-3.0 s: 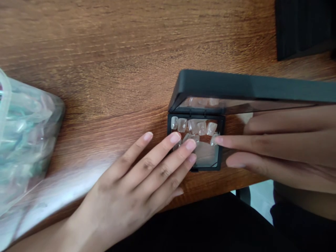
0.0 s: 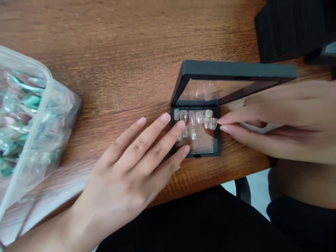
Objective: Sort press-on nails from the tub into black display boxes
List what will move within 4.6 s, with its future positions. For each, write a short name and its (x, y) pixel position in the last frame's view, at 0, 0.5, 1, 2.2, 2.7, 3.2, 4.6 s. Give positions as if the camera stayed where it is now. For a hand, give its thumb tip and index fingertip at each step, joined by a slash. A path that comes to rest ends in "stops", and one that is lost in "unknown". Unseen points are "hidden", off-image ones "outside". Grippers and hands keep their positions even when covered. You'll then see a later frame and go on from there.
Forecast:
clear glittery press-on nail: (213, 124) (212, 124) (209, 127) (206, 133) (211, 134) (210, 130) (215, 129)
small clear press-on nail: (207, 123) (206, 126) (205, 127) hidden (204, 135) stops
left hand: (169, 167)/(189, 148) (163, 165)/(187, 148) (160, 168)/(187, 148) (162, 168)/(188, 148) (159, 169)/(187, 150) (161, 168)/(188, 149) (178, 177)/(193, 145)
right hand: (225, 130)/(225, 128) (224, 133)/(214, 129) (224, 131)/(217, 127) (217, 138)/(211, 134) (225, 135)/(216, 132) (228, 127)/(213, 127) (223, 121)/(212, 123)

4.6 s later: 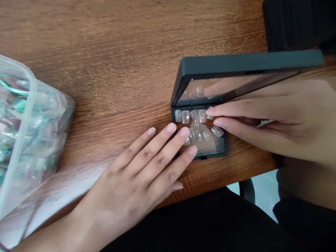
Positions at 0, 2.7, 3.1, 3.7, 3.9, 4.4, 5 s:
black display box with clear nails: (200, 131) (200, 131) (200, 131) (188, 134) (187, 132) (191, 135) (191, 143)
clear glittery press-on nail: (217, 131) (217, 131) (217, 131) (203, 131) (202, 130) hidden hidden

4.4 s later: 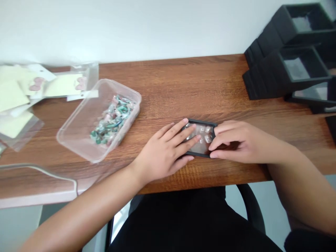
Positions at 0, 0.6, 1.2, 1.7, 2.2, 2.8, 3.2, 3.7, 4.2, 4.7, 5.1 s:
black display box with clear nails: (200, 139) (200, 147) (188, 149) (194, 160) (167, 160) (8, 144) (27, 128) (31, 129) (31, 132) (53, 132) (60, 131)
left hand: (191, 159)/(200, 138) (195, 175)/(204, 153) (188, 175)/(193, 157) (185, 182)/(189, 168) (149, 180)/(145, 165) (10, 161)/outside (35, 144)/(18, 141) (37, 145)/(20, 142) (36, 146)/(19, 142) (49, 146)/(37, 138) (65, 144)/(53, 133)
right hand: (210, 154)/(214, 155) (204, 165)/(213, 160) (192, 171)/(197, 158) (195, 176)/(197, 163) (198, 176)/(198, 160) (194, 180)/(196, 166) (191, 180)/(195, 167) unknown

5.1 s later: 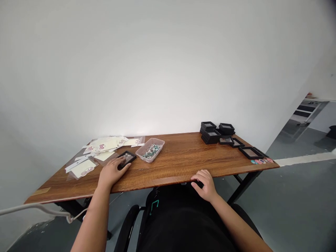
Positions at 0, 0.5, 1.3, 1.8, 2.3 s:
black display box with clear nails: (125, 160) (124, 158) (124, 157) (133, 151) (137, 145)
left hand: (128, 164)/(124, 159) (134, 165)/(129, 159) (137, 166)/(131, 160) (135, 157)/(130, 152) (137, 151)/(133, 147)
right hand: (191, 183)/(192, 177) (190, 183)/(191, 177) (218, 158)/(217, 156) (234, 146)/(238, 144) (224, 147)/(227, 145)

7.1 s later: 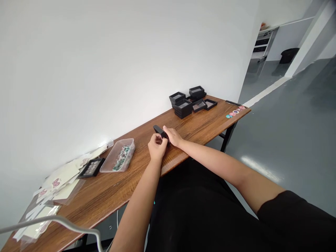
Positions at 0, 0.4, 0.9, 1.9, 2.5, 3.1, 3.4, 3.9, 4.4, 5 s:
empty black display box: (161, 133) (157, 133) (166, 135) (157, 134) (161, 139) (141, 142) (144, 145) (143, 145) (137, 136) (151, 156)
left hand: (165, 135)/(161, 133) (165, 135)/(160, 132) (169, 139)/(165, 133) (154, 138)/(153, 131) (160, 159)/(158, 145) (138, 142)/(138, 136) (143, 157)/(138, 139) (146, 152)/(136, 141) (145, 143)/(137, 142) (131, 162)/(128, 146)

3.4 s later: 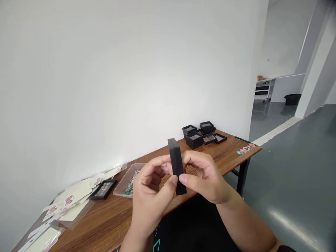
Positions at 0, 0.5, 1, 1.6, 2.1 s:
empty black display box: (177, 166) (175, 166) (166, 160) (172, 179) (175, 191)
left hand: (175, 176)/(173, 162) (177, 172)/(170, 163) (172, 166)/(164, 165) (156, 182)/(153, 168) (163, 227)/(153, 204)
right hand: (178, 179)/(184, 180) (171, 168)/(176, 178) (160, 168)/(172, 174) (180, 170)/(184, 178) (191, 160)/(193, 173)

